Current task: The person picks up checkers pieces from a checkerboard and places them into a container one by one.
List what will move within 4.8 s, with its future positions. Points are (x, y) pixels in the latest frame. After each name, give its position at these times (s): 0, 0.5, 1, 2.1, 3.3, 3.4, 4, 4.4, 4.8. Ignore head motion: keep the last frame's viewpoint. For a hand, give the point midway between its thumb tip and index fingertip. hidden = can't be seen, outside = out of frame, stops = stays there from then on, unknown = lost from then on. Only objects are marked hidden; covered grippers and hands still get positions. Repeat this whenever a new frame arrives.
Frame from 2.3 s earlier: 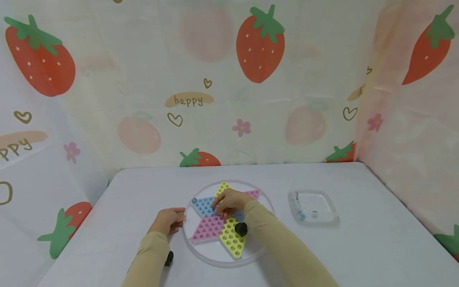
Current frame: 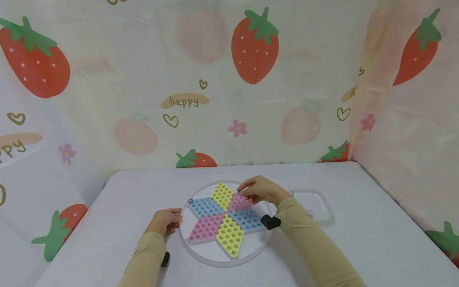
dark blue marble: (239, 191) (245, 189) (254, 189) (266, 186) (284, 184) (286, 184) (295, 190) (299, 197) (300, 202)
right hand: (236, 189) (241, 188) (249, 187) (260, 184) (277, 182) (278, 183) (288, 187) (292, 195) (292, 199)

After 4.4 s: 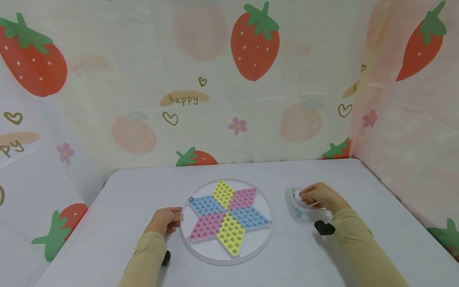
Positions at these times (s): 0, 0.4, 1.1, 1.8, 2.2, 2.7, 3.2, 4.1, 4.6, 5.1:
right hand: (293, 193) (293, 197) (285, 183) (252, 180) (232, 179) (211, 185) (195, 191) (190, 196) stops

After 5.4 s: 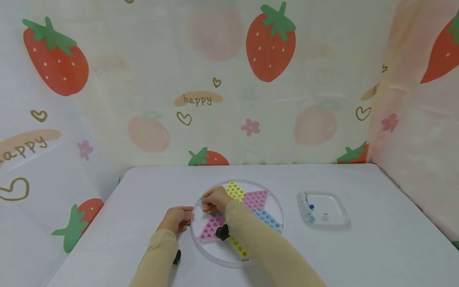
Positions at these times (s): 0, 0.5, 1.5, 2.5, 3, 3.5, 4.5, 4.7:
clear glass marble: (203, 199) (206, 197) (226, 195) (243, 193) (248, 194) (257, 193) (286, 192) (289, 191)
right hand: (201, 195) (203, 194) (222, 191) (238, 190) (244, 191) (254, 191) (279, 189) (282, 188)

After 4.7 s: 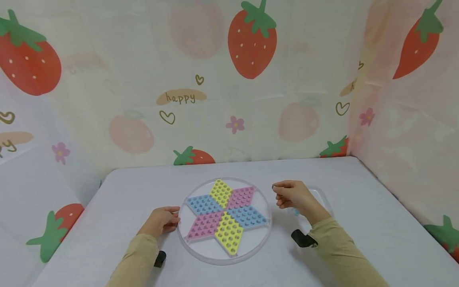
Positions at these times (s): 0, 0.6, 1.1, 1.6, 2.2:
clear glass marble: (274, 187) (290, 185) (299, 185) (303, 184) (303, 187)
right hand: (267, 184) (282, 183) (291, 182) (293, 182) (295, 185)

